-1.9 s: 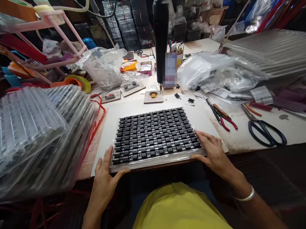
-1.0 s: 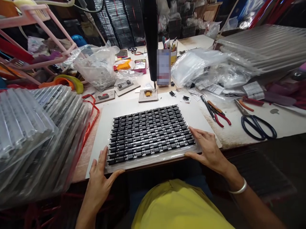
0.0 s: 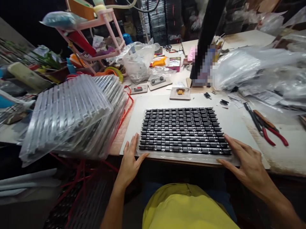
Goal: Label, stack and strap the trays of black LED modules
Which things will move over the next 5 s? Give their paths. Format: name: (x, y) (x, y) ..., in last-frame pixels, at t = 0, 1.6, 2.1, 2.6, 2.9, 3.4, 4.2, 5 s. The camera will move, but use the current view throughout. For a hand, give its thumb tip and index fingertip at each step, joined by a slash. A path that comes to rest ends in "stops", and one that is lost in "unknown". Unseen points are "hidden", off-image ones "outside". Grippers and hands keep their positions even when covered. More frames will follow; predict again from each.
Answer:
clear ribbed plastic tray lid: (67, 114) (93, 99) (102, 92) (111, 85) (139, 110) (184, 131) (181, 130) (173, 132)
tray of black LED modules: hidden hidden hidden hidden (77, 110) (77, 110) (77, 110) (73, 126)
clear tray lid with green sticker: hidden hidden hidden hidden (77, 107) (77, 107) (77, 107) (75, 122)
left hand: (146, 152)/(137, 133) (107, 116)/(108, 107) unknown
right hand: (221, 157)/(226, 136) (233, 148)/(231, 135) (235, 148)/(231, 136) (235, 147)/(232, 135) (255, 130)/(237, 117) (237, 149)/(230, 137) (219, 127)/(215, 127) (118, 87)/(113, 87)

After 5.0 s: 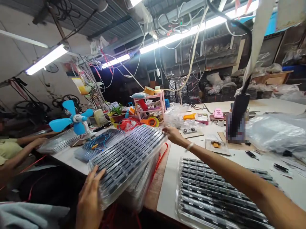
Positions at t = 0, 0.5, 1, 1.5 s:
tray of black LED modules: (128, 159) (121, 163) (188, 166) (233, 197)
clear tray lid with green sticker: (128, 155) (120, 159) hidden hidden
clear ribbed plastic tray shell: hidden hidden (194, 166) (235, 193)
right hand: (166, 133)/(161, 132) (167, 141)/(157, 136) (267, 156)/(254, 155) (305, 205)/(291, 194)

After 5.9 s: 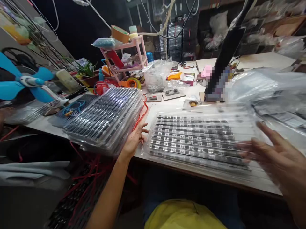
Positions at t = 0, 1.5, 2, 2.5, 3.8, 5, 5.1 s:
tray of black LED modules: (194, 140) (214, 133) (195, 142) (195, 139) (192, 138) (193, 135) (194, 135)
clear tray lid with green sticker: hidden (212, 129) (194, 139) (194, 137) (105, 108) (103, 109) (103, 109)
left hand: (144, 126)/(148, 125) (149, 132)/(149, 124) (158, 118)/(156, 127) (154, 134)/(152, 128) (120, 126)/(106, 113) (163, 152)/(155, 130) (163, 152)/(155, 129)
right hand: (252, 140)/(260, 124) (261, 129)/(254, 123) (232, 128)/(227, 134) (237, 141)/(236, 132) (229, 149)/(225, 136) (240, 144)/(236, 133) (239, 147)/(239, 134)

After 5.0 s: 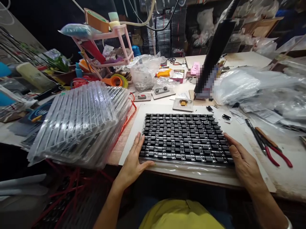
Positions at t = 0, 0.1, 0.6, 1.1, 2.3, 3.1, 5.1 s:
left hand: (153, 159)/(143, 135) (153, 160)/(143, 135) (158, 165)/(156, 141) (149, 151)/(146, 132) (147, 147)/(143, 130) (148, 133)/(143, 119) (141, 134)/(142, 132)
right hand: (229, 146)/(225, 134) (229, 149)/(228, 135) (163, 179)/(166, 149) (164, 174)/(166, 144) (190, 180)/(191, 151) (221, 168)/(223, 144) (234, 146)/(229, 140)

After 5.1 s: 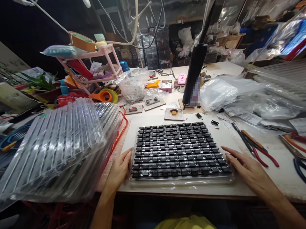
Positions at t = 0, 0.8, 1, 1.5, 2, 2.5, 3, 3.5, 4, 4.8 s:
left hand: (134, 151)/(135, 147) (133, 156)/(134, 148) (133, 156)/(133, 148) (136, 155)/(134, 150) (134, 167)/(129, 159) (136, 172)/(129, 157) (133, 177)/(127, 162) (133, 175)/(128, 161) (135, 176)/(126, 160) (133, 175)/(124, 161)
right hand: (226, 153)/(221, 146) (231, 154)/(220, 148) (230, 156)/(220, 148) (228, 154)/(220, 149) (239, 171)/(230, 156) (237, 171)/(229, 159) (237, 177)/(239, 181) (235, 179)/(241, 181) (237, 179)/(241, 187) (236, 172)/(228, 162)

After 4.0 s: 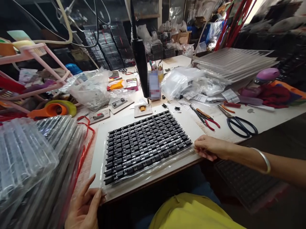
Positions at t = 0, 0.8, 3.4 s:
tray of black LED modules: (143, 144) (147, 143) (152, 149)
clear tray lid with green sticker: (23, 156) (23, 156) (149, 142)
right hand: (195, 149)/(198, 154) (192, 144)/(188, 139) (183, 130)/(179, 119)

